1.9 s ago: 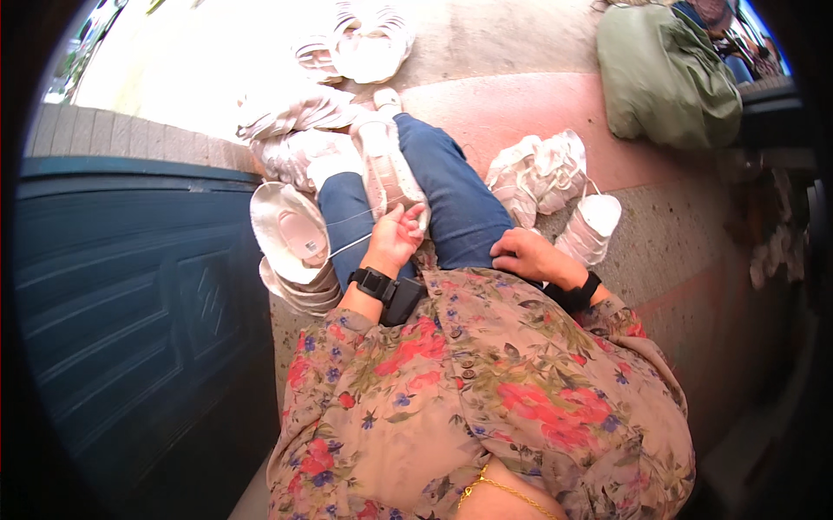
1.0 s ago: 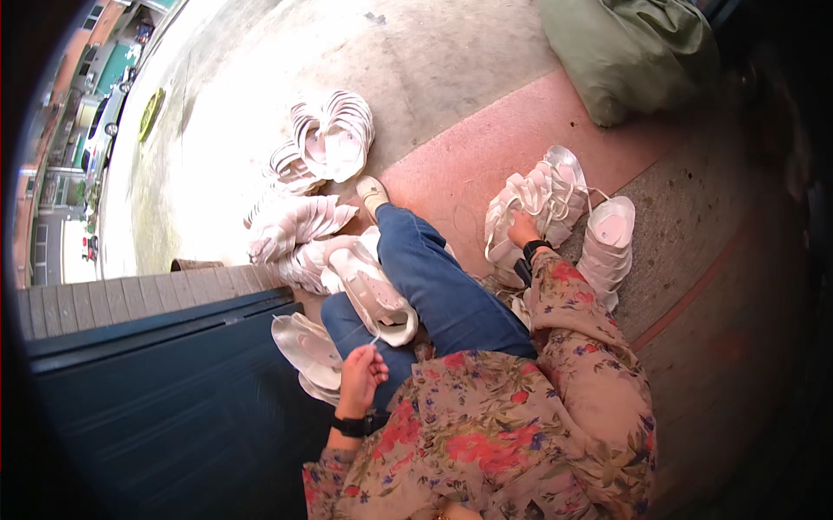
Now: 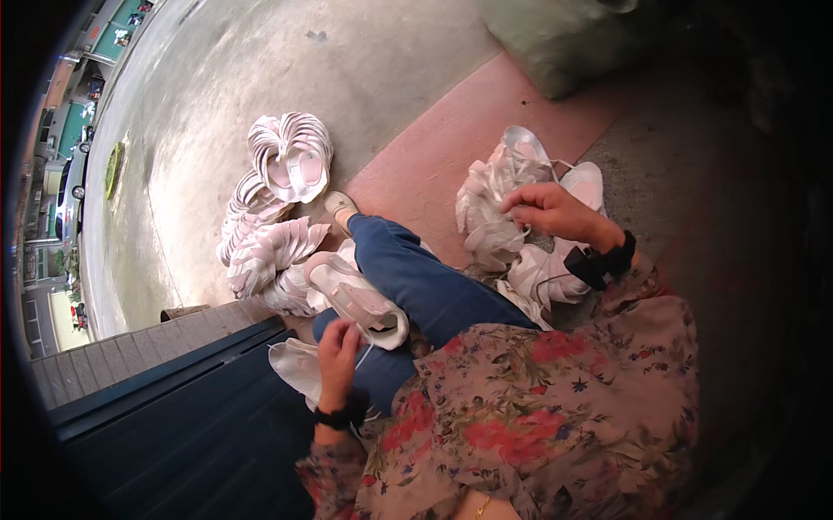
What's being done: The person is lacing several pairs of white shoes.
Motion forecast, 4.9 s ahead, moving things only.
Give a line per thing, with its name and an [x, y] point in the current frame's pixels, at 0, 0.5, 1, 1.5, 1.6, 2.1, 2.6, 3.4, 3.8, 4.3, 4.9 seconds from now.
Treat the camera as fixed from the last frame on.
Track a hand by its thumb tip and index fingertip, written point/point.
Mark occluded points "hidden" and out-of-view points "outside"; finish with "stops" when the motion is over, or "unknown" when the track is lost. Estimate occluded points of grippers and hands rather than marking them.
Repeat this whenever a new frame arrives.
flat white shoelace: [518, 217] [357, 457] [421, 370] [514, 266] [513, 271] [392, 378] [443, 316] [480, 275] stops
left hand: [358, 328]/[356, 320] [453, 330]/[452, 315] [361, 377]/[371, 379] [405, 348]/[406, 347] [406, 348]/[405, 346] [413, 339]/[393, 306] [405, 360]/[410, 363] [369, 391]/[368, 385] [360, 389]/[360, 383] [358, 390]/[358, 385] [363, 323]/[362, 313]
right hand: [514, 216]/[503, 212] [434, 341]/[414, 338] [626, 84]/[605, 72] [717, 76]/[712, 69] [732, 70]/[729, 59] [455, 249]/[424, 221] [540, 178]/[534, 174] [499, 200]/[496, 193] [486, 185]/[493, 167] [486, 187]/[492, 177] [409, 309]/[397, 305]

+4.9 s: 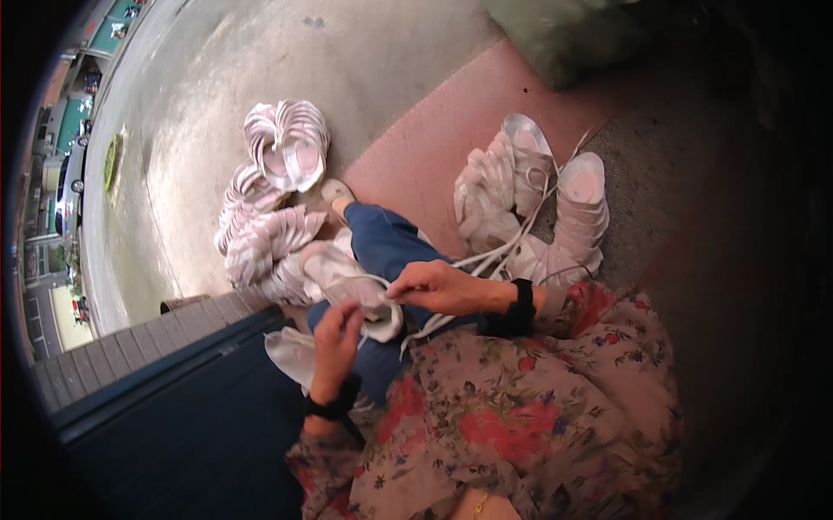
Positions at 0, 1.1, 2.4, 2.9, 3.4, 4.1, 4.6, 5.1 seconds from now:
flat white shoelace: [372, 278] [329, 285] [346, 267] [345, 268] [344, 267] [342, 269] [333, 272] [333, 277]
left hand: [357, 314]/[356, 305] [329, 328]/[346, 327] [343, 273]/[337, 274] [342, 274]/[339, 272] [342, 271]/[337, 276] [342, 273]/[338, 276] [340, 277]/[333, 275] [284, 308]/[287, 306]
right hand: [403, 302]/[391, 297] [341, 246]/[312, 247] [351, 266]/[353, 263] [350, 262]/[357, 260] [350, 264]/[355, 261] [348, 266]/[353, 265] [340, 270]/[329, 265] [376, 264]/[371, 249]

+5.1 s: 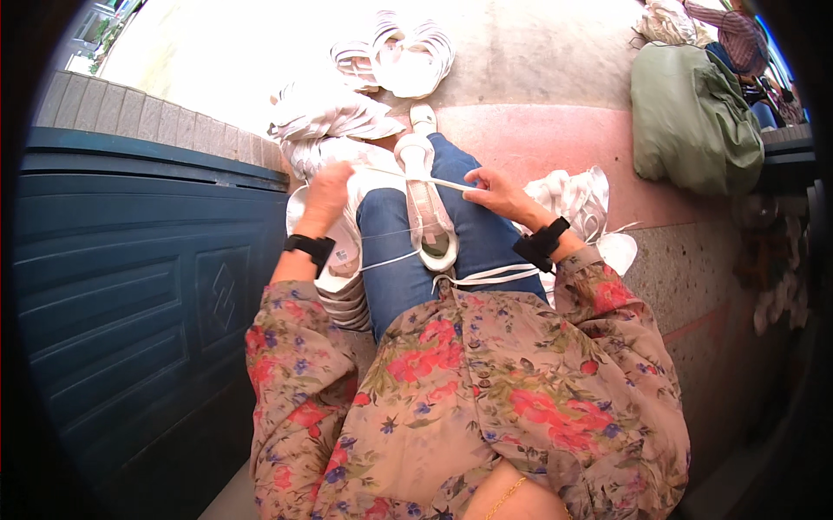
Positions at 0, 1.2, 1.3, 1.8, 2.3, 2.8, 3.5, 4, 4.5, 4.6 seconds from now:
flat white shoelace: [416, 178] [439, 178] [439, 178] [429, 178] [424, 179] [429, 182] [430, 211] [450, 218] [591, 237] [596, 238]
left hand: [344, 173]/[347, 174] [405, 193]/[406, 194] [411, 191]/[413, 192] [425, 182]/[428, 184] [420, 182]/[419, 179] [422, 190]/[413, 189] [425, 264]/[416, 268] [422, 159]/[404, 161] [413, 163]/[392, 156] [417, 162]/[397, 156]
right hand: [465, 194]/[466, 180] [467, 190]/[465, 190] [458, 190]/[456, 192] [442, 178]/[444, 181] [433, 180]/[436, 176] [438, 192]/[436, 185] [436, 210]/[431, 200] [508, 247]/[510, 263] unknown

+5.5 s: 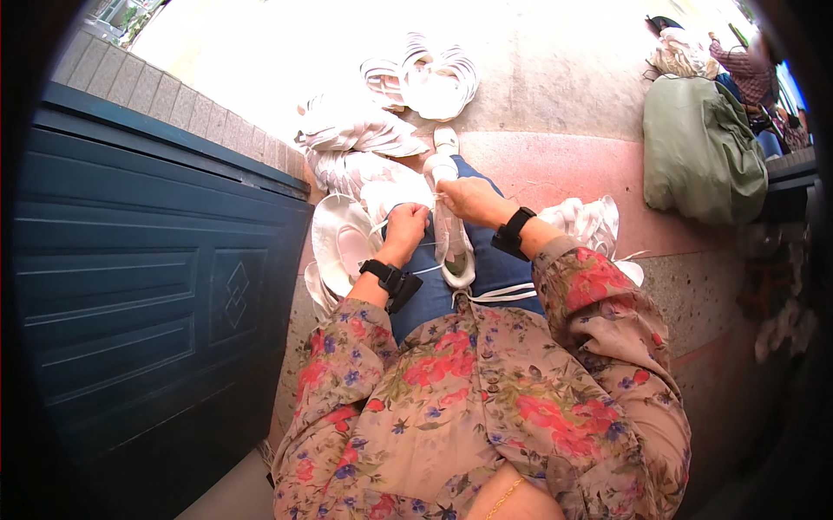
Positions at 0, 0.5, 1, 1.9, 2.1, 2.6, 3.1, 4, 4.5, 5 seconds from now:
flat white shoelace: [431, 204] [438, 196] [444, 201] [438, 205] [437, 205] [496, 250] [451, 217] [461, 238] [460, 224] [552, 186]
left hand: [426, 209]/[429, 214] [435, 197]/[431, 200] [437, 200]/[427, 203] [433, 208]/[432, 205] [435, 208]/[433, 205] [467, 233]/[473, 212] [444, 226]/[447, 227] [429, 191]/[423, 186] [405, 179]/[411, 171] [423, 189]/[429, 178]
right hand: [446, 196]/[443, 191] [446, 193]/[450, 194] [458, 214]/[450, 223] [444, 212]/[451, 214] [442, 212]/[448, 214] [536, 289]/[544, 288] [471, 215]/[462, 229] [485, 262]/[491, 266] [489, 243]/[488, 244] [727, 152]/[711, 145]

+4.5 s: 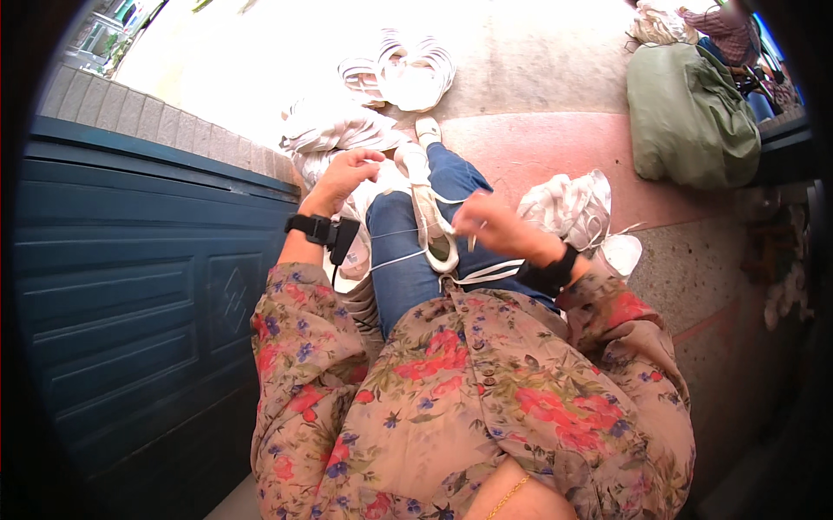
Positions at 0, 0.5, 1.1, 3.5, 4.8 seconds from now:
flat white shoelace: [436, 208] [518, 157] [566, 168] [567, 78] [416, 193]
left hand: [377, 171]/[383, 163] [396, 178]/[402, 168] [423, 182]/[419, 176] [370, 137]/[381, 149] [396, 205]/[398, 209]
right hand: [466, 224]/[465, 225] [700, 98]/[683, 93] [714, 134]/[696, 132] unknown

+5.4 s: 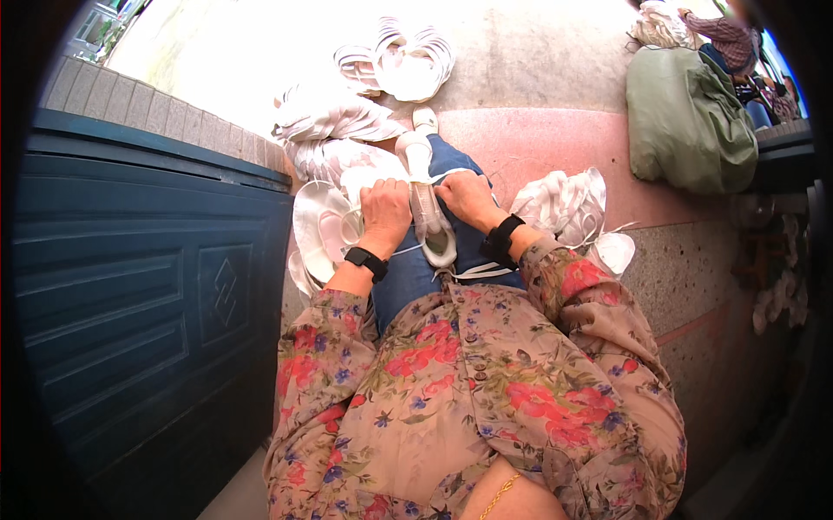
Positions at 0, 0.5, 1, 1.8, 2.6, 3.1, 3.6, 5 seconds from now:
flat white shoelace: [422, 182] [422, 186] [418, 188] [450, 170] [616, 153] [612, 163] [420, 190] [460, 209]
left hand: [405, 191]/[403, 192] [419, 204]/[406, 202] [404, 202]/[404, 193] [433, 172]/[429, 172] [452, 179]/[449, 163] [435, 170]/[436, 160] [422, 206]/[401, 195] [418, 183]/[415, 180]
right hand: [439, 188]/[450, 193] [438, 200]/[448, 200] [438, 198]/[433, 190] [434, 200]/[432, 194] unknown

